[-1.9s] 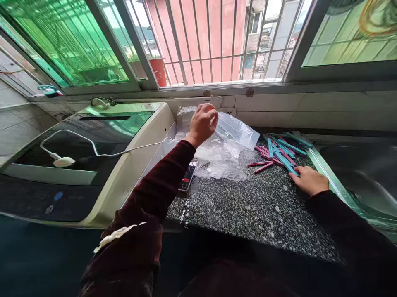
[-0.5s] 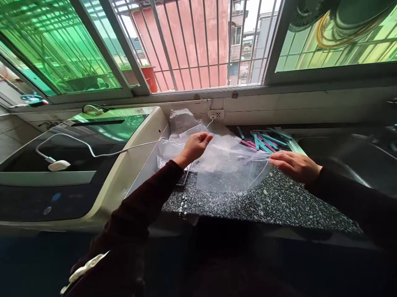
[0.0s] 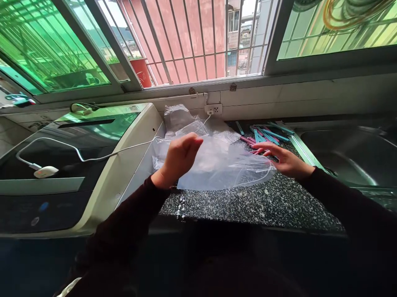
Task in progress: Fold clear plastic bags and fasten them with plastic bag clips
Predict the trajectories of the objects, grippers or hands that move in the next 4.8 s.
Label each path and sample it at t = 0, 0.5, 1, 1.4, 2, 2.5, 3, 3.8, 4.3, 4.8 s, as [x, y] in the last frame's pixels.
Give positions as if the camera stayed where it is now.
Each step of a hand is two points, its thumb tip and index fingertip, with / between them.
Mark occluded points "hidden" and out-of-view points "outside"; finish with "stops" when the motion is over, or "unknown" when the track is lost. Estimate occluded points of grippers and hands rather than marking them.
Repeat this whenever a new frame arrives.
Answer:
clear plastic zip bag: [223, 165] [224, 186] [222, 165] [227, 162] [227, 175] [225, 168] [221, 171] [215, 163] [223, 176] [234, 196]
left hand: [204, 140]/[192, 155] [198, 140]/[192, 152] [220, 135]/[211, 144] [226, 128]/[219, 140] [257, 135]/[242, 150] [208, 130]/[202, 140] [218, 140]/[207, 153] [184, 138]/[183, 151] [187, 183]/[192, 180] [212, 227]/[211, 210]
right hand: [263, 162]/[255, 150] [254, 154]/[255, 161] [249, 157]/[243, 153] [256, 155]/[254, 157] [251, 161]/[247, 163] [257, 158]/[257, 161] [253, 162]/[247, 161] [250, 143]/[249, 145] [263, 176]/[258, 173] [265, 202]/[260, 194]

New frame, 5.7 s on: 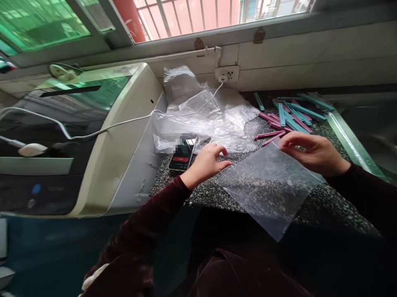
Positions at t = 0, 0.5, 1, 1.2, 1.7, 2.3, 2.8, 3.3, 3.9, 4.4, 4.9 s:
clear plastic zip bag: [271, 186] [255, 184] [248, 173] [238, 170] [240, 170] [250, 178] [252, 169] [248, 167] [241, 170] [244, 171] [248, 169]
left hand: [232, 163]/[227, 157] [240, 150]/[237, 159] [245, 138]/[244, 142] [237, 136]/[237, 138] [224, 142]/[223, 146] [225, 146]/[224, 150] [236, 142]/[233, 148] [229, 143]/[227, 147] [231, 146]/[228, 150] [231, 147]/[228, 146] [231, 148]/[228, 150]
right hand: [280, 149]/[280, 149] [261, 144]/[262, 145] [253, 141]/[252, 137] [263, 147]/[262, 144] [273, 149]/[275, 152] [281, 149]/[282, 154] [255, 144]/[253, 141] [244, 140]/[246, 145] [240, 144]/[242, 149] [244, 142]/[247, 147] [247, 140]/[249, 145]

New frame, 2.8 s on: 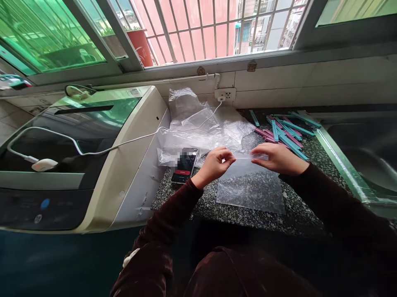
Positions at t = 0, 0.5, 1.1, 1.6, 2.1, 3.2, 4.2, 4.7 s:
clear plastic zip bag: [250, 183] [247, 181] [241, 184] [243, 184] [247, 182] [242, 184] [239, 188] [238, 188]
right hand: [252, 160]/[250, 157] [243, 156]/[245, 161] [239, 159]/[241, 164] [243, 158]/[245, 162] [245, 156]/[247, 160] [245, 156]/[248, 160] [247, 154]/[249, 158] [250, 152]/[251, 156]

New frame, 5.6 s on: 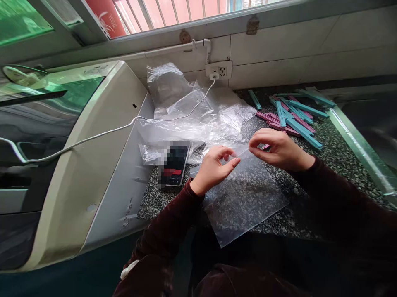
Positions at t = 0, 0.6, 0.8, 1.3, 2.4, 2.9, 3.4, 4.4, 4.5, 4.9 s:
clear plastic zip bag: [245, 196] [241, 188] [238, 190] [239, 162] [259, 146] [260, 164] [262, 175] [247, 166] [247, 167] [249, 175]
left hand: [237, 159]/[235, 161] [227, 148]/[225, 149] [226, 148]/[226, 150] [206, 135]/[206, 134] [223, 150]/[222, 148] [212, 150]/[221, 152] [226, 151]/[225, 139] [218, 143]/[215, 137] [218, 143]/[215, 138] [224, 148]/[222, 144]
right hand: [249, 148]/[252, 153] [246, 154]/[250, 158] [244, 156]/[249, 161] [268, 138]/[271, 140] [283, 144]/[285, 142] [288, 141]/[285, 146] [285, 157]/[274, 155] [285, 164]/[284, 169] [284, 164]/[285, 169] [270, 173]/[275, 179]

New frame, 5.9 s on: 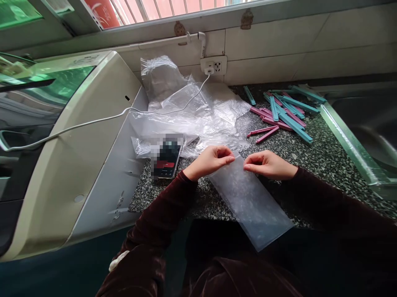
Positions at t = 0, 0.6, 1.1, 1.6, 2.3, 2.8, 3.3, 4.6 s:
clear plastic zip bag: [249, 200] [246, 191] [239, 184] [239, 174] [255, 150] [243, 159] [235, 183] [220, 179]
long teal bag clip: [296, 127] [296, 127] [296, 127] [296, 127] [296, 127] [296, 127] [296, 127] [298, 117]
left hand: [235, 159]/[233, 162] [235, 153]/[227, 158] [231, 146]/[225, 151] [239, 157]/[230, 163] [240, 168]/[224, 171] [228, 142]/[232, 139] [234, 145]/[232, 145] [224, 145]/[223, 146]
right hand: [243, 169]/[247, 171] [253, 152]/[257, 157] [256, 148]/[259, 154] [260, 143]/[262, 149] [285, 126]/[284, 132] [272, 134]/[270, 140] [257, 148]/[259, 155] [299, 124]/[299, 123]

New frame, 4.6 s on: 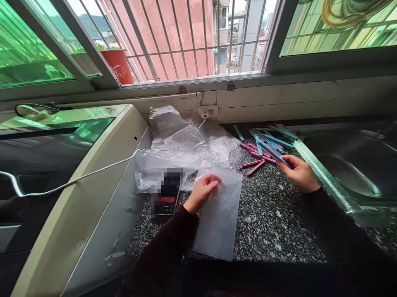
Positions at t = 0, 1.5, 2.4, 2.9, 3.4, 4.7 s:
long teal bag clip: [277, 156] [229, 185] [229, 182] [228, 181] [229, 181] [236, 182]
left hand: [221, 181]/[220, 182] [211, 175]/[215, 185] [210, 174]/[215, 183] [209, 172]/[217, 177] [209, 173]/[215, 181] [213, 173]/[219, 182]
right hand: [278, 162]/[278, 160] [244, 190]/[244, 196] [246, 186]/[240, 184] [243, 185]/[240, 178] [246, 185]/[241, 177] [254, 189]/[250, 182]

